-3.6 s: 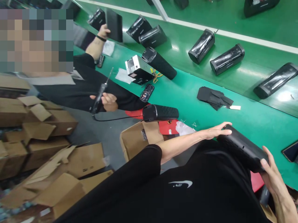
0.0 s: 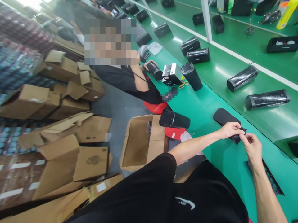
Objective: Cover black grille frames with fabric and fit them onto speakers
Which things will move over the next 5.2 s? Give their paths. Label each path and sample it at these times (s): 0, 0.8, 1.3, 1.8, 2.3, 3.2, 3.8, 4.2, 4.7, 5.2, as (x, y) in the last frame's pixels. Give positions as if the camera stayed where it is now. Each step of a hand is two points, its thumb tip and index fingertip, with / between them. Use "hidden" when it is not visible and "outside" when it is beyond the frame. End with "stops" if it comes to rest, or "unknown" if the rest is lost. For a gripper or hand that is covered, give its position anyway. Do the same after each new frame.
black perforated grille frame: (267, 178) (267, 178) (267, 178) (267, 178) (266, 178) (265, 179) (275, 185) (274, 190) (272, 190) (271, 186)
black fabric piece: (241, 133) (275, 164) (267, 176) (269, 184) (258, 177) (258, 178) (266, 183) (266, 186) (264, 186) (262, 185)
left hand: (246, 133)/(239, 131) (227, 118)/(226, 117) (245, 142)/(249, 135) (260, 174)/(259, 169) (253, 165)/(259, 158) (256, 163)/(258, 154) (262, 163)/(260, 159) (260, 163)/(260, 161) (259, 163)/(259, 160) (250, 166)/(262, 156)
right hand: (244, 135)/(248, 136) (282, 173)/(281, 172) (274, 179)/(271, 177) (274, 191)/(271, 188) (267, 187)/(267, 190) (269, 190)/(274, 194) (285, 194)/(284, 192) (283, 199)/(285, 195) (279, 197)/(282, 194) (275, 194)/(281, 192)

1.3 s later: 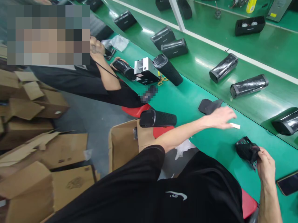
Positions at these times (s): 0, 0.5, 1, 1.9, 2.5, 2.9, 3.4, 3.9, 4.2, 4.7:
black perforated grille frame: (245, 151) (245, 151) (252, 154) (251, 155) (257, 158) (256, 161) (254, 161) (253, 159) stops
black fabric piece: (252, 152) (254, 158) (246, 155) (247, 156) (252, 158) (251, 161) (250, 161) (248, 160) stops
left hand: (231, 127)/(234, 120) (247, 151)/(246, 148) (241, 146)/(246, 139) (244, 144)/(245, 136) (247, 142)/(245, 139) (245, 142)/(245, 140) (244, 143)/(244, 140) (237, 147)/(246, 136) (241, 145)/(243, 138) (244, 141)/(242, 138)
right hand: (257, 153)/(256, 152) (259, 163)/(257, 161) (255, 161)/(255, 164) (256, 163)/(261, 166) (267, 163)/(267, 161) (265, 167)/(267, 163) (262, 166)/(265, 163) (259, 165)/(265, 162) (259, 164)/(264, 162) (260, 162)/(264, 161)

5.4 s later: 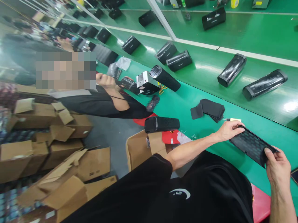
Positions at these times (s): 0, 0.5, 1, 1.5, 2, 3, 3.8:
left hand: (245, 131)/(245, 129) (240, 135)/(246, 125) (242, 131)/(242, 126) (243, 128)/(242, 125) (243, 129)/(243, 125) stops
right hand: (265, 148)/(269, 148) (264, 147)/(269, 146) (262, 146)/(267, 145) (265, 144)/(269, 144) (271, 144)/(273, 149) (270, 149)/(276, 151) (270, 150)/(276, 151)

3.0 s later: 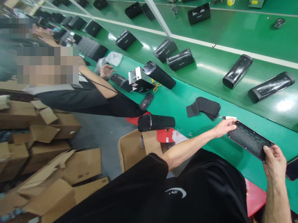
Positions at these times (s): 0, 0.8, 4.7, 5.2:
black portable speaker: hidden hidden (271, 122) (276, 128)
left hand: (239, 128)/(240, 124) (238, 129)/(239, 122) (261, 119)/(267, 109) (256, 110)/(258, 89)

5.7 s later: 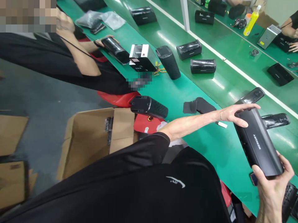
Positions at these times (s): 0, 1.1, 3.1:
black portable speaker: (258, 143) hidden (222, 165)
right hand: (254, 165)/(284, 156) (262, 156)/(267, 147) (234, 169)/(230, 169)

